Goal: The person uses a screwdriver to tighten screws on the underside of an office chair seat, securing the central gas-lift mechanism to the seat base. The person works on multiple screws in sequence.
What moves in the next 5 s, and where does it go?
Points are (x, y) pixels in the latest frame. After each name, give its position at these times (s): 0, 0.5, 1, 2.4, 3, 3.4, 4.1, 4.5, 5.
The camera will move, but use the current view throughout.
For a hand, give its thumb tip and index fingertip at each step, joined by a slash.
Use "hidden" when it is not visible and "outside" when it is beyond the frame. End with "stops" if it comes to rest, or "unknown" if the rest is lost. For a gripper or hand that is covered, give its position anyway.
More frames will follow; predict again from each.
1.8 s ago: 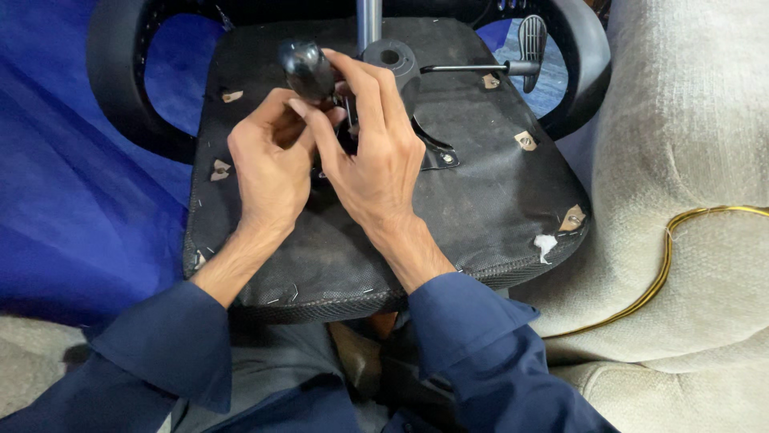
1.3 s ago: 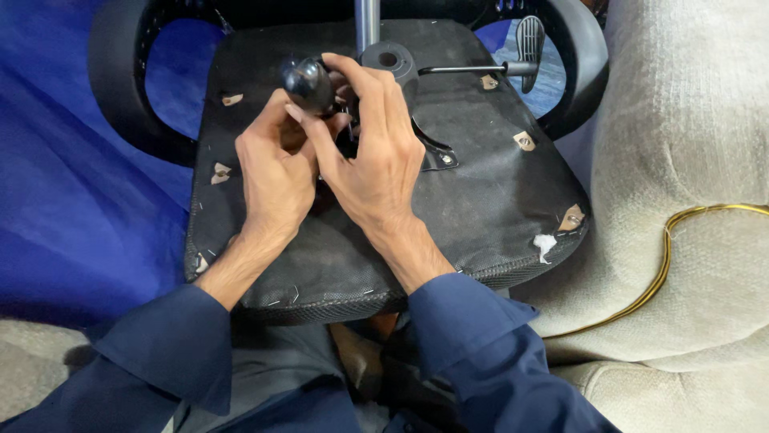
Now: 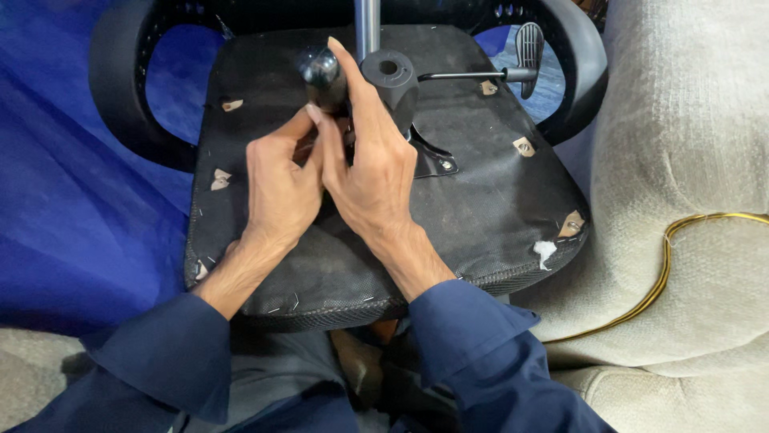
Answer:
black-handled screwdriver: (323, 82) (314, 64) (314, 75) (327, 96) (309, 77) (322, 97) (317, 100) (316, 73) (326, 98)
left hand: (336, 126)/(337, 110) (323, 116)/(319, 84) (330, 122)/(334, 109) (338, 126)/(333, 111) (335, 116)/(325, 96) (343, 127)/(332, 106) (338, 123)/(328, 118) (347, 129)/(344, 112) (343, 133)/(346, 105)
right hand: (319, 114)/(341, 56) (317, 106)/(345, 59) (313, 111)/(336, 57) (310, 116)/(342, 71) (311, 108)/(333, 55) (304, 114)/(335, 70) (306, 116)/(334, 73) (313, 103)/(335, 42) (303, 112)/(331, 61)

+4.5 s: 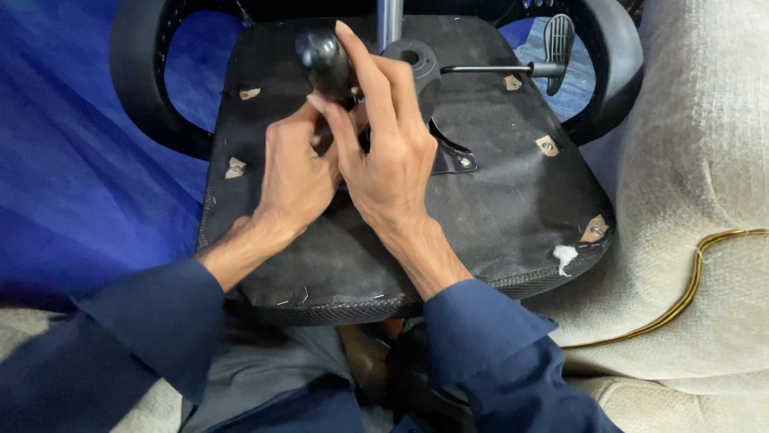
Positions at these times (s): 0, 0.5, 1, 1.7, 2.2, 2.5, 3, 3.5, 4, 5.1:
black-handled screwdriver: (327, 69) (336, 95) (316, 92) (335, 86) (328, 70) (329, 74) (327, 69) (326, 55) (326, 70) (330, 73)
left hand: (357, 126)/(355, 109) (353, 131)/(357, 103) (332, 125)/(332, 103) (337, 126)/(355, 100) (337, 110)/(342, 100) (347, 131)/(333, 96) (348, 137)/(343, 97) (351, 124)/(330, 109) (344, 124)/(327, 94) (328, 118)/(329, 97)
right hand: (323, 100)/(347, 38) (312, 109)/(342, 58) (289, 111)/(338, 64) (297, 114)/(332, 48) (313, 112)/(337, 34) (318, 101)/(341, 34) (325, 104)/(343, 28) (321, 95)/(340, 8) (303, 104)/(341, 32) (298, 105)/(330, 30)

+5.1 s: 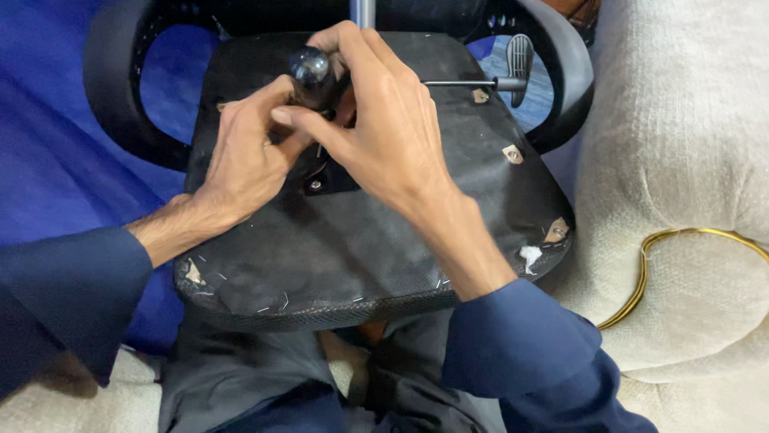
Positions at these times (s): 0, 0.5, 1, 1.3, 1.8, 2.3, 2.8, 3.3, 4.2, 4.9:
black-handled screwdriver: (314, 82) (314, 84) (305, 79) (312, 83) (300, 97) (310, 89) (308, 100) (309, 112) (332, 90) (333, 122)
left hand: (311, 124)/(312, 104) (316, 122)/(322, 92) (312, 122)/(322, 99) (330, 138)/(313, 106) (317, 133)/(308, 97) (323, 130)/(308, 102) (324, 134)/(320, 102) (319, 147)/(320, 118) (301, 119)/(323, 121) (339, 137)/(339, 110)
right hand: (284, 112)/(316, 43) (281, 110)/(301, 45) (273, 125)/(291, 47) (280, 125)/(315, 46) (283, 125)/(314, 62) (277, 128)/(311, 56) (290, 129)/(315, 66) (291, 133)/(321, 78) (290, 102)/(336, 48) (310, 147)/(323, 93)

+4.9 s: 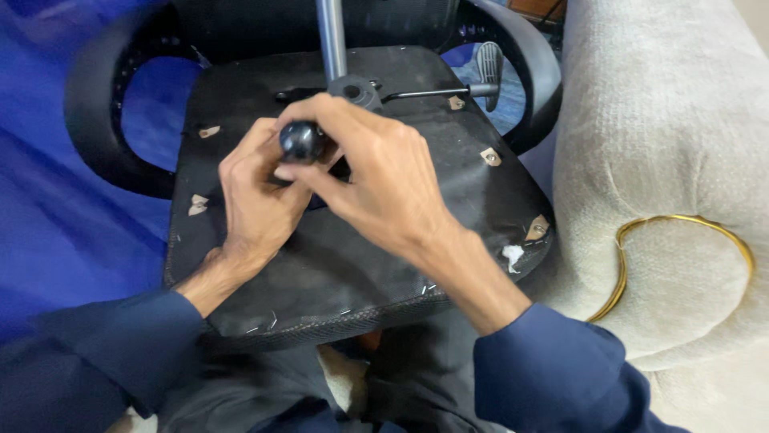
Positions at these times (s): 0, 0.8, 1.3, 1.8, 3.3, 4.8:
black-handled screwdriver: (303, 144) (487, 104) (461, 118) (457, 122) (448, 122) (443, 104)
left hand: (317, 157)/(314, 132) (373, 167)/(330, 114) (380, 146)/(341, 114) (377, 147)/(351, 107) (401, 135)/(422, 137) (399, 103)/(415, 123)
right hand: (284, 169)/(290, 120) (493, 72)/(504, 78) (446, 104)/(479, 97) (435, 113)/(478, 98) (423, 117)/(459, 102) (425, 126)/(464, 87)

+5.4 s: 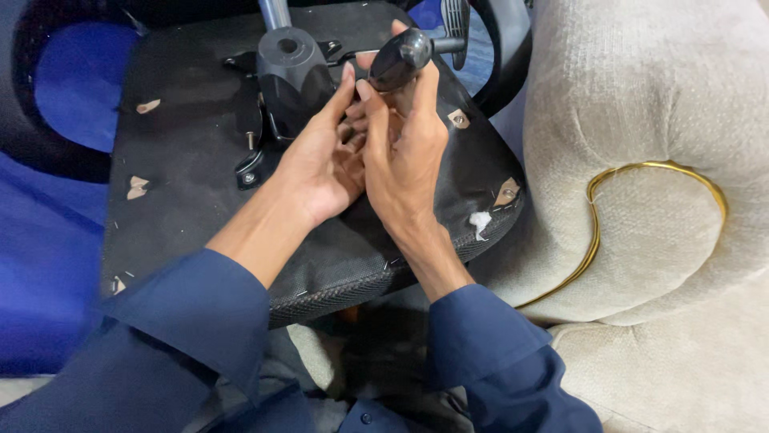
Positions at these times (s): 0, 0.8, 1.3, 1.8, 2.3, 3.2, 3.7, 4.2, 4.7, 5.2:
left hand: (346, 75)/(368, 100) (354, 90)/(379, 99) (358, 75)/(383, 95) (350, 72)/(378, 99) (349, 69)/(373, 106) (348, 60)/(377, 96) (339, 76)/(376, 100) (342, 71)/(390, 97) (349, 94)/(378, 101) (354, 85)/(381, 110)
right hand: (363, 85)/(397, 35) (349, 82)/(388, 53) (358, 77)/(396, 41) (365, 91)/(401, 44) (367, 100)/(407, 47) (361, 87)/(410, 36) (359, 81)/(400, 39) (361, 89)/(407, 42) (367, 87)/(422, 26) (373, 85)/(431, 27)

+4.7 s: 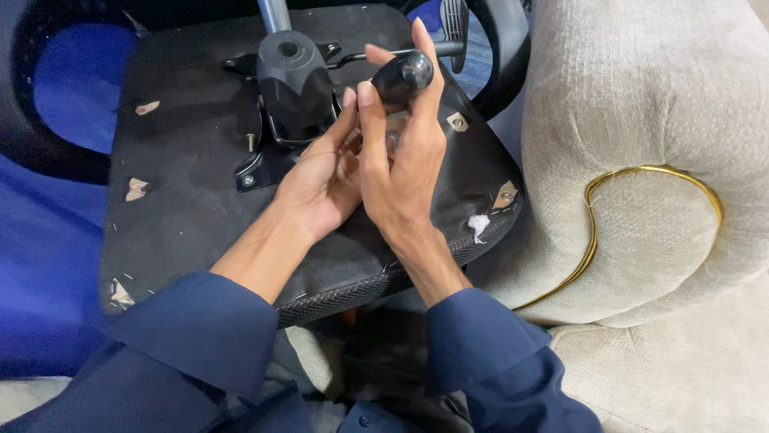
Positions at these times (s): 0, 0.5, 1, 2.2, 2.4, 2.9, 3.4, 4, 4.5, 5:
black-handled screwdriver: (396, 82) (402, 81) (391, 80) (405, 96) (395, 84) (393, 81) (373, 79) (378, 89) (370, 83) (385, 78)
left hand: (347, 98)/(377, 105) (353, 89)/(379, 115) (349, 87)/(385, 103) (352, 104)/(375, 104) (350, 102)/(378, 104) (352, 98)/(386, 107) (339, 93)/(383, 95) (334, 93)/(372, 112) (332, 94)/(366, 112) (334, 84)/(363, 107)
right hand: (366, 92)/(421, 32) (372, 91)/(430, 34) (359, 98)/(407, 44) (358, 94)/(391, 79) (361, 101)/(407, 52) (355, 98)/(401, 49) (337, 104)/(373, 61) (342, 109)/(375, 59) (349, 103)/(375, 45) (355, 100)/(403, 39)

